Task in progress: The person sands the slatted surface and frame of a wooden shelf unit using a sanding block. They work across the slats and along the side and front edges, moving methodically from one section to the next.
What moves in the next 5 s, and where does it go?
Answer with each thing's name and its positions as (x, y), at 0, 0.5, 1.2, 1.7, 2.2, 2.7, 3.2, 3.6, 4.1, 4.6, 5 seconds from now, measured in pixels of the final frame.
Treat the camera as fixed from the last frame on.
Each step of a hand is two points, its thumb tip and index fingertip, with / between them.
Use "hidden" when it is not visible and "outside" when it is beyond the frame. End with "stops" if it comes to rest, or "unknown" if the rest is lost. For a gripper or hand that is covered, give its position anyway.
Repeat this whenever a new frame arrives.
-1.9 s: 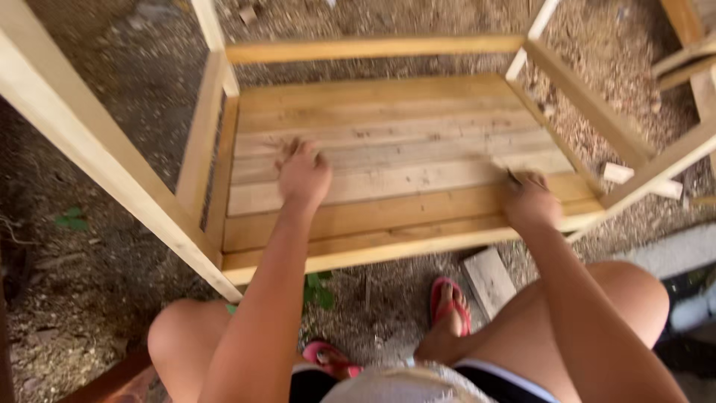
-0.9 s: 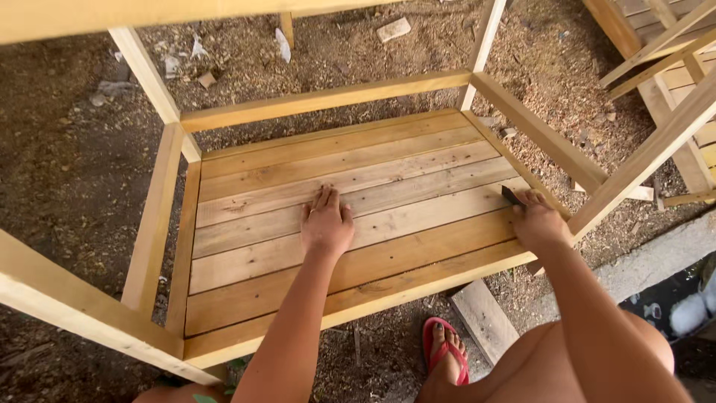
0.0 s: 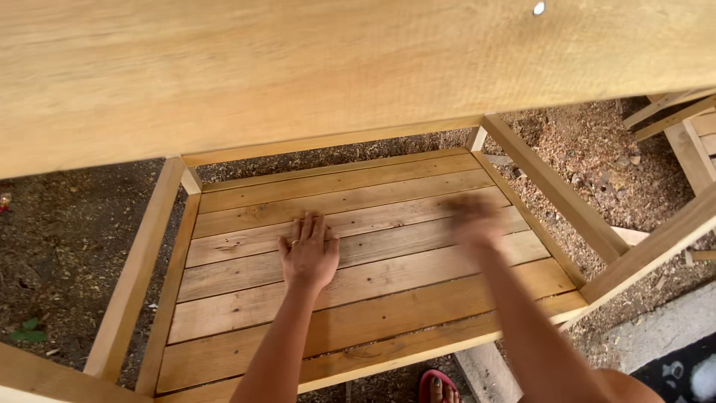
folded sandpaper, black with tan backing: (456, 206) (448, 202) hidden hidden (361, 185) (349, 187) (291, 202) (248, 189) (229, 226) (261, 171) (223, 207)
left hand: (332, 235)/(319, 214) (330, 237)/(319, 217) (332, 237)/(315, 216) (330, 237)/(314, 217) (280, 239)/(269, 212) (233, 243)/(210, 225) (214, 239)/(184, 228) (215, 240)/(185, 226) (218, 246)/(184, 230) (225, 248)/(197, 245) (224, 252)/(189, 242)
right hand: (450, 216)/(448, 199) (442, 201)/(435, 186) (382, 194)/(371, 181) (382, 177)/(377, 162) (363, 194)/(356, 182) (357, 206)/(347, 190) (303, 202)/(295, 197) (239, 205)/(228, 198) (238, 212)/(228, 210) (242, 198)/(238, 199) (234, 214)/(215, 216)

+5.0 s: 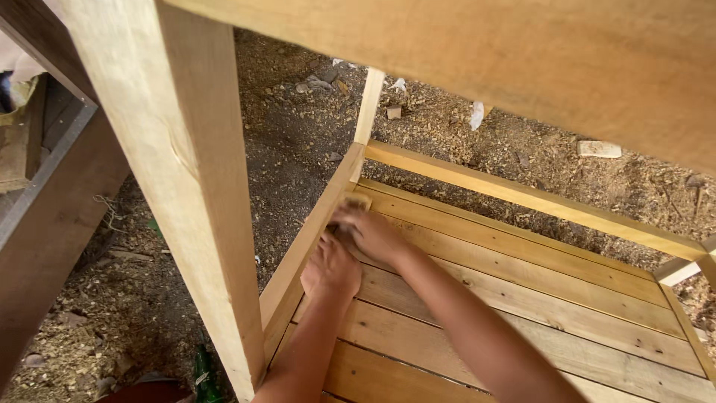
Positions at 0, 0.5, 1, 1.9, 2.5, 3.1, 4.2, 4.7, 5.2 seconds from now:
folded sandpaper, black with tan backing: (352, 207) (449, 214) (426, 226) (402, 246) (374, 197) (386, 193) (421, 234) (401, 222) (409, 225)
left hand: (340, 253)/(314, 226) (326, 233)/(323, 238) (341, 240)/(313, 222) (342, 248)/(318, 224) (343, 249)/(318, 219) (342, 249)/(320, 222) (340, 224)/(329, 232) (340, 226)/(320, 218) (380, 245)/(364, 217)
right hand: (359, 219)/(341, 212) (414, 224)/(400, 219) (404, 239)/(403, 221) (382, 261)/(379, 241) (359, 212)/(359, 198) (369, 206)/(370, 197) (431, 249)/(422, 229) (392, 234)/(393, 249) (400, 238)/(396, 220)

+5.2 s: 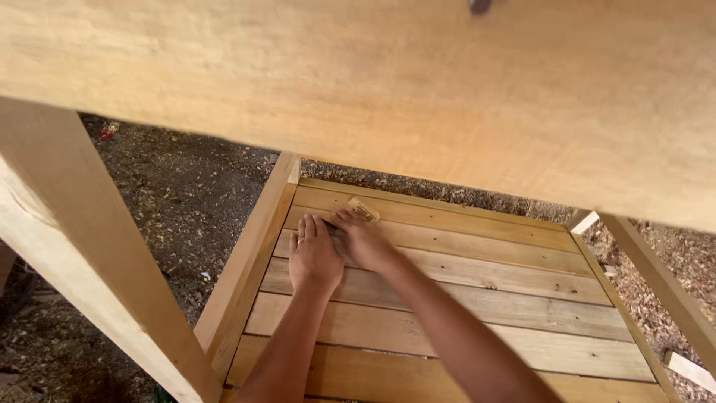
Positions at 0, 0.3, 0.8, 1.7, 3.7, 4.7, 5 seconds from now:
folded sandpaper, black with tan backing: (357, 214) (450, 244) (386, 244) (393, 227) (440, 248) (466, 269) (390, 233)
left hand: (330, 237)/(311, 213) (331, 248)/(313, 216) (338, 245)/(318, 218) (337, 242)/(319, 218) (324, 226)/(304, 204) (477, 256)/(460, 258) (395, 245)/(403, 221)
right hand: (349, 228)/(344, 211) (443, 262)/(443, 255) (375, 267)/(372, 249) (381, 246)/(380, 232) (447, 250)/(435, 243) (502, 258)/(487, 254) (561, 280)/(558, 271)

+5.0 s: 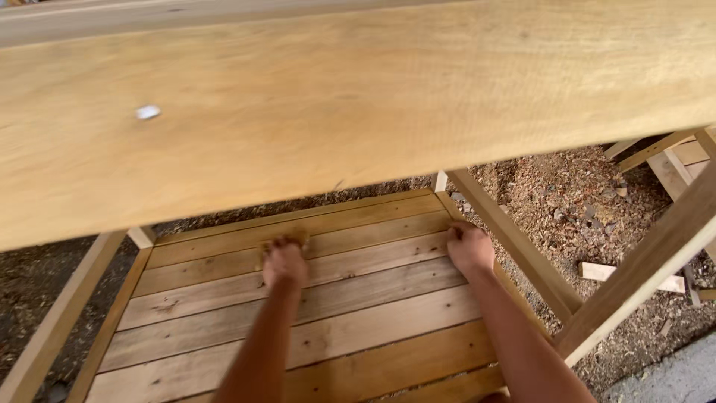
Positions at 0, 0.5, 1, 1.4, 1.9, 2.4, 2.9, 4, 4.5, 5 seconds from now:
left hand: (293, 254)/(297, 228) (289, 238)/(288, 227) (312, 241)/(311, 229) (346, 235)/(344, 224) (370, 230)/(369, 220) (389, 233)/(388, 223) (391, 225)/(390, 215) (377, 247)/(376, 238) (362, 260)/(362, 252) (416, 252)/(417, 245)
right hand: (450, 228)/(450, 221) (446, 239)/(448, 232) (422, 244)/(433, 232) (438, 264)/(453, 248) (438, 277)/(456, 258) (431, 248)/(450, 230) (443, 238)/(457, 227) (431, 248)/(451, 231) (429, 245)/(452, 228) (438, 238)/(460, 224)

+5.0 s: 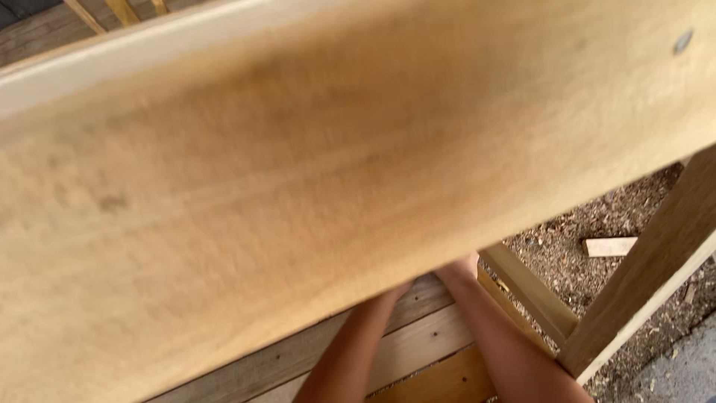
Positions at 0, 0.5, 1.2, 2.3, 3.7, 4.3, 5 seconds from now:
folded sandpaper, black with tan backing: hidden hidden (375, 275) (320, 333) (314, 362) (288, 356) (264, 358)
left hand: (400, 253)/(400, 244) (365, 248)/(364, 241) (394, 292)/(393, 278) (352, 352)/(354, 358) (230, 378)/(219, 348) (228, 380)/(220, 351) (217, 372)/(216, 351)
right hand: (419, 234)/(440, 214) (403, 246)/(430, 221) (428, 227)/(427, 208) (357, 337)/(331, 287) (296, 391)/(282, 361) (292, 376)/(283, 357) outside/(225, 381)

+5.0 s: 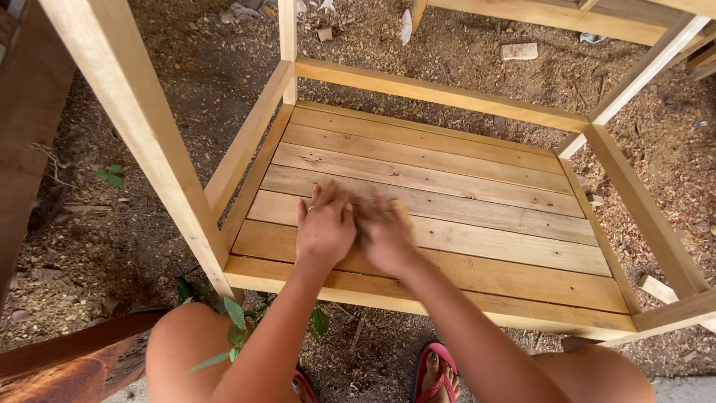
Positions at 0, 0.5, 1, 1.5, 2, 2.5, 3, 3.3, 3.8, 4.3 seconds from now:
folded sandpaper, black with tan backing: (392, 217) (370, 218) (363, 236) (291, 211) (303, 203) (315, 206) (323, 207) (298, 195) (294, 212) (317, 194)
left hand: (348, 205)/(346, 191) (289, 220)/(277, 191) (270, 211)/(257, 180) (265, 210)/(258, 179) (262, 210)/(255, 181) (262, 210)/(250, 182) (270, 206)/(258, 182) (269, 207)/(260, 179) (272, 212)/(268, 182) (280, 212)/(261, 188)
right hand: (359, 235)/(350, 215) (350, 239)/(347, 236) (358, 268)/(343, 258) (304, 231)/(295, 214) (300, 242)/(288, 224) (305, 228)/(291, 219) (306, 238)/(293, 222) (284, 240)/(273, 221) (280, 257)/(275, 245) (300, 227)/(289, 208)

